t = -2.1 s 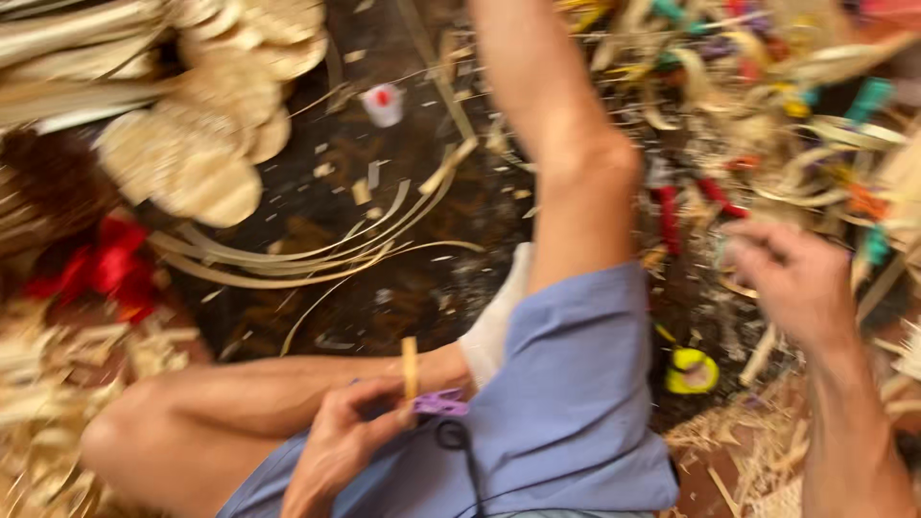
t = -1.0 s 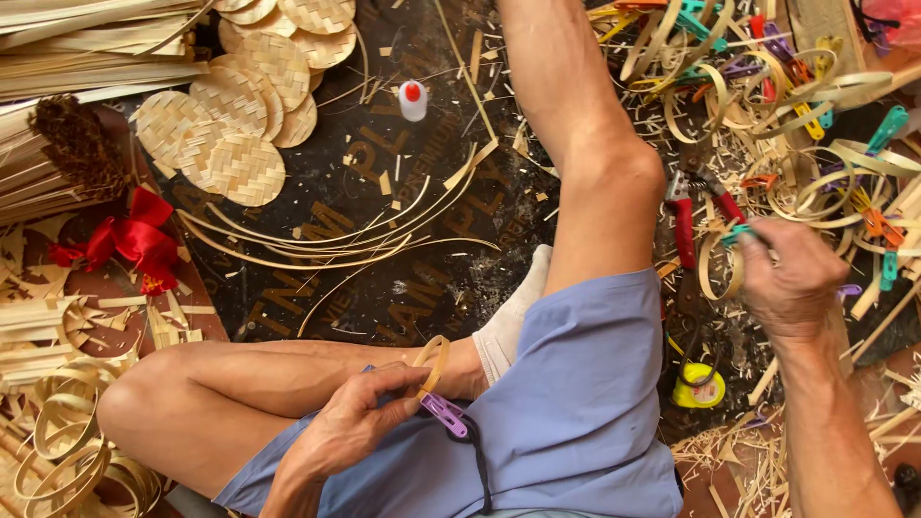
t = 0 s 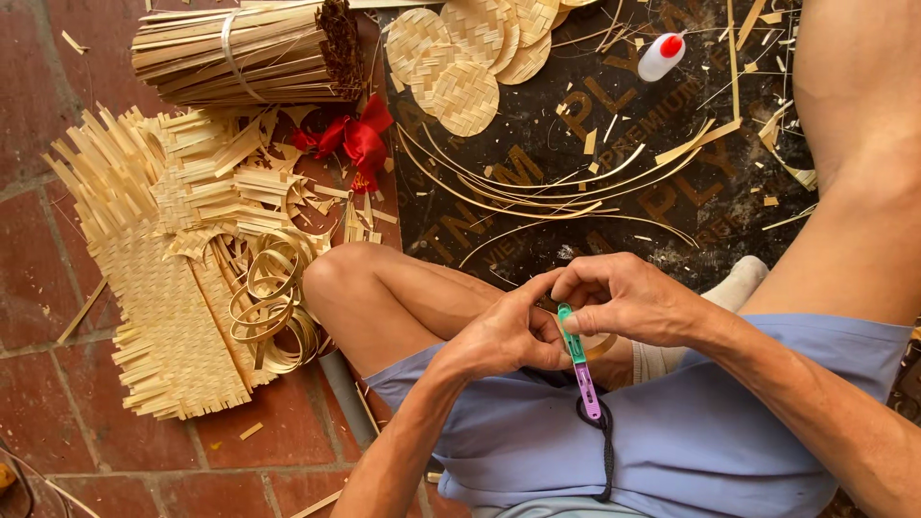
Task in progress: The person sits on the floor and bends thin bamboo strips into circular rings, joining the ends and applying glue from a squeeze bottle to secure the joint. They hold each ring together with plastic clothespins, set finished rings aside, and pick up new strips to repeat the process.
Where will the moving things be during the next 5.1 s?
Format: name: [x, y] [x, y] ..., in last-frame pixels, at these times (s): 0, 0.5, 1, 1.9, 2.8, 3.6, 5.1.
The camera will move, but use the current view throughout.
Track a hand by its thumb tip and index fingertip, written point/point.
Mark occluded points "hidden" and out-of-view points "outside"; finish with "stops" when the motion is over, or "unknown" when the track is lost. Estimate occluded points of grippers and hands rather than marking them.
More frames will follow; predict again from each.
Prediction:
bamboo ring: [593, 340] [564, 348] [612, 288] [654, 274] outside hidden hidden
purple clothespin: [587, 391] [596, 362] [618, 329] [660, 264] outside hidden hidden
teal clothespin: [571, 334] [558, 288] [627, 237] [678, 177] outside hidden hidden
left hand: [566, 361]/[573, 277] [557, 314]/[573, 240] [574, 272]/[598, 216] [606, 272]/[613, 242] [564, 198]/[567, 185] [508, 231]/[519, 216] [782, 395]/[784, 415]
right hand: [570, 324]/[561, 303] [566, 340]/[518, 283] unknown

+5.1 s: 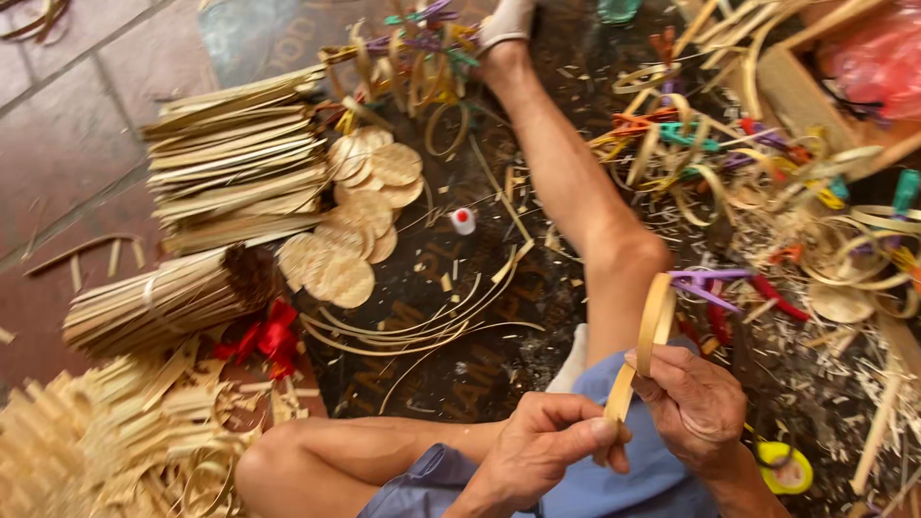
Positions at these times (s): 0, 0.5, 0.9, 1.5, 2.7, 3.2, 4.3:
curled bamboo strip: [643, 342] [470, 381] [481, 390] [441, 416] [454, 421] [471, 467] [465, 478]
purple clothespin: [708, 285] [532, 380] [556, 403] [524, 357] hidden [507, 378] [507, 378]
left hand: [606, 424]/[621, 440] [490, 390]/[508, 404] [498, 423]/[516, 427] [465, 435]/[478, 422] [314, 471]/[309, 450] [421, 478]/[421, 461] [465, 513]/[453, 490]
right hand: [631, 371]/[643, 359] [563, 403]/[543, 374] [579, 422]/[557, 391] [524, 367]/[518, 339] [493, 394]/[488, 369] [523, 442]/[503, 424] [498, 494]/[484, 484]

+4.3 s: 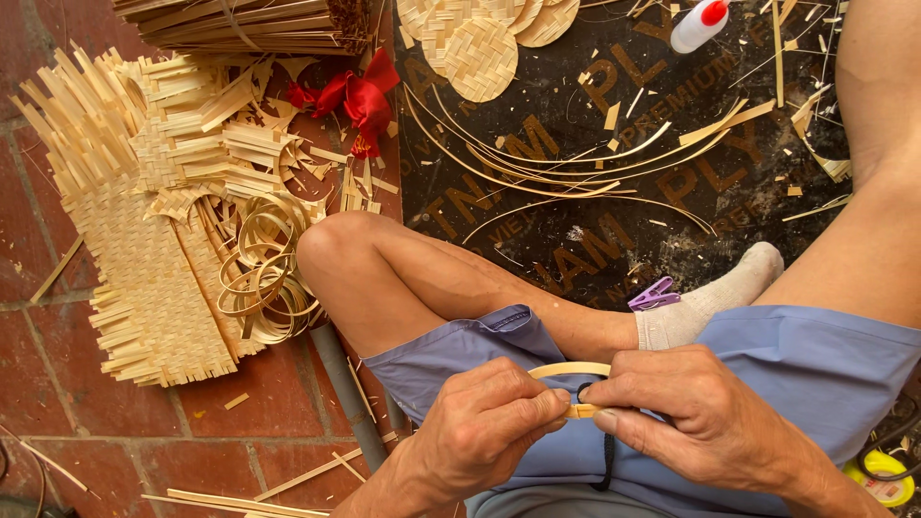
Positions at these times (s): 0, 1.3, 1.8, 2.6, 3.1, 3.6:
curled bamboo strip: [571, 388] [588, 367] [583, 314] [559, 309] [554, 299] [524, 261]
left hand: [561, 426]/[562, 402] [575, 407]/[583, 392] [578, 366]/[573, 353] [566, 353]/[567, 345] [559, 343]/[565, 332] [538, 300]/[540, 284]
right hand: [604, 420]/[592, 403] [615, 415]/[604, 396] [602, 357]/[596, 342] [568, 342]/[586, 341] [561, 330]/[577, 321] [684, 36]/[710, 0]

